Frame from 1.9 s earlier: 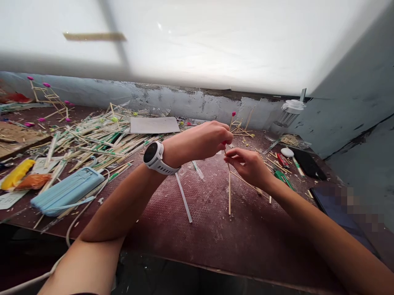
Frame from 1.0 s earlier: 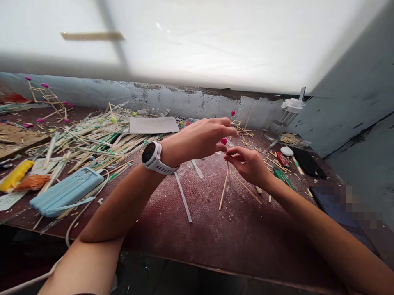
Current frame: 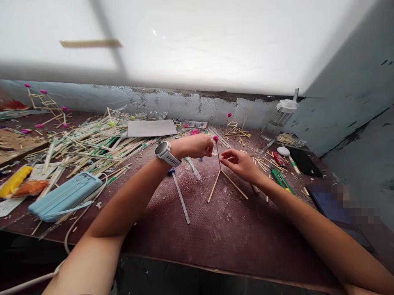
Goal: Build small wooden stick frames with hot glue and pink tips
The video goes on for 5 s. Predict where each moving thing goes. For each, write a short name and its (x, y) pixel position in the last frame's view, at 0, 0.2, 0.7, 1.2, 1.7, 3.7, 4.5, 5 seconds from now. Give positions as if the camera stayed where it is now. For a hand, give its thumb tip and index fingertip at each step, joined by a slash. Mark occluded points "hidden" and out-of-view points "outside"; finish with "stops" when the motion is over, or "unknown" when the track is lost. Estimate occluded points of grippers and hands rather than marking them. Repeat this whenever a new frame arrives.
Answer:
three-legged wooden stick frame with pink tip: (221, 170) (221, 169) (223, 166) (221, 167) (220, 167) (222, 156) (221, 169) (213, 170)
left hand: (210, 155)/(210, 157) (216, 160)/(217, 160) (218, 161)/(221, 160) (216, 163)/(219, 160) (207, 156)/(213, 155) (195, 150)/(197, 146) (202, 159)/(206, 161) (208, 156)/(205, 157)
right hand: (220, 160)/(220, 158) (219, 165)/(218, 162) (222, 162)/(221, 163) (224, 158)/(224, 157) (233, 162)/(225, 159) (223, 158)/(222, 158) (241, 160)/(236, 155) (253, 174)/(260, 173)

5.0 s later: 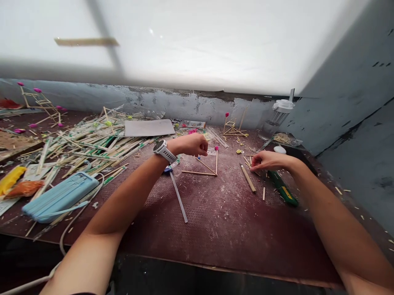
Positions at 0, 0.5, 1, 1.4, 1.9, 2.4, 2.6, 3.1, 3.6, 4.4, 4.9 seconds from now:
left hand: (206, 156)/(203, 157) (206, 152)/(204, 153) (211, 142)/(206, 145) (211, 143)/(205, 146) (211, 145)/(206, 147) (210, 145)/(206, 148) (210, 145)/(206, 148) (230, 140)/(231, 133) (234, 140)/(238, 140) (230, 135)/(231, 135) (233, 136)/(230, 134)
right hand: (250, 174)/(256, 172) (251, 173)/(257, 171) (255, 163)/(257, 165) (256, 165)/(259, 168) (250, 164)/(256, 169) (249, 162)/(249, 164) (249, 164)/(252, 167) (229, 144)/(232, 146) (230, 144)/(237, 143) (224, 157)/(226, 136) (226, 158)/(228, 135)

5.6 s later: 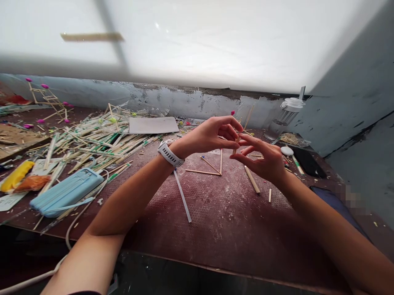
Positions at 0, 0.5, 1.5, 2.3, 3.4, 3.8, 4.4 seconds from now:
short wooden stick: (236, 145) (241, 141) hidden hidden (242, 146) (241, 137) (241, 148)
short wooden stick: hidden (232, 142) (238, 157) (236, 182) stops
left hand: (242, 147)/(242, 137) (239, 142)/(235, 135) (238, 156)/(240, 159) (238, 155)/(247, 150) (241, 145)/(245, 142) (240, 137)/(243, 129) (254, 146)/(247, 139)
right hand: (233, 157)/(236, 135) (236, 153)/(239, 134) (248, 157)/(248, 157) (246, 160)/(245, 163) (240, 145)/(239, 150) (239, 143)/(242, 131) (242, 139)/(246, 139)

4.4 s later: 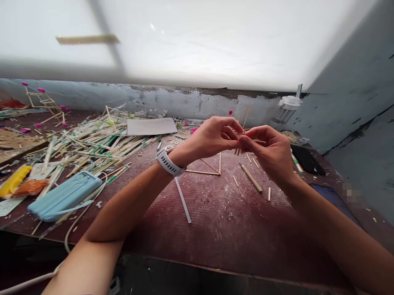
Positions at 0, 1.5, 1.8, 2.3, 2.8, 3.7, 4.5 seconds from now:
gray sandpaper sheet: (151, 126) (151, 126) (151, 126) (151, 126) (164, 127) (150, 109) (250, 223)
short wooden stick: (238, 147) (225, 141) (226, 141) (231, 145) (229, 149) (213, 182) (243, 172)
left hand: (251, 146)/(244, 138) (234, 144)/(230, 136) (234, 143)/(230, 132) (239, 146)/(234, 135) (174, 112)/(175, 104) (146, 113)/(144, 108) (235, 233)/(225, 224)
right hand: (239, 138)/(244, 138) (250, 161)/(254, 167) (233, 152)/(240, 127) (226, 152)/(230, 136) (225, 157)/(227, 141) (216, 192)/(209, 179) (249, 178)/(246, 180)

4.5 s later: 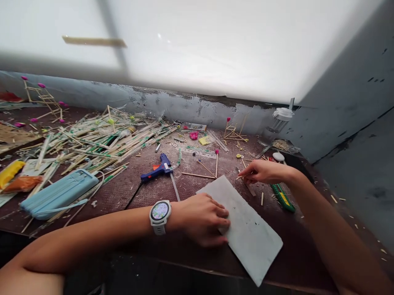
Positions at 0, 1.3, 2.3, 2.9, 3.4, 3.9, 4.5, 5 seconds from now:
short wooden stick: (239, 177) (221, 176) hidden hidden hidden hidden hidden hidden
left hand: (229, 236)/(219, 227) (226, 187)/(226, 185) (243, 245)/(223, 202) (243, 245)/(223, 200) (241, 244)/(220, 206) (239, 249)/(221, 204) stops
right hand: (244, 183)/(241, 185) (218, 176)/(218, 178) (222, 187)/(219, 183) (223, 185)/(222, 187) stops

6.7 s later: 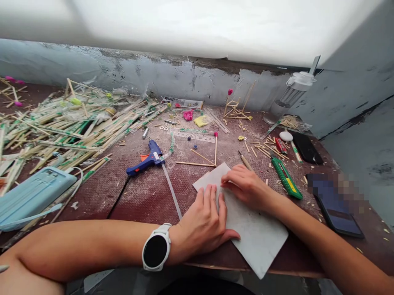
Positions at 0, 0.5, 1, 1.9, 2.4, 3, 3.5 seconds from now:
right hand: (223, 183)/(222, 188) (225, 181)/(223, 186) (226, 177)/(220, 176) (224, 182)/(217, 184) (227, 177)/(222, 177) (228, 175)/(220, 172) (227, 176)/(217, 170)

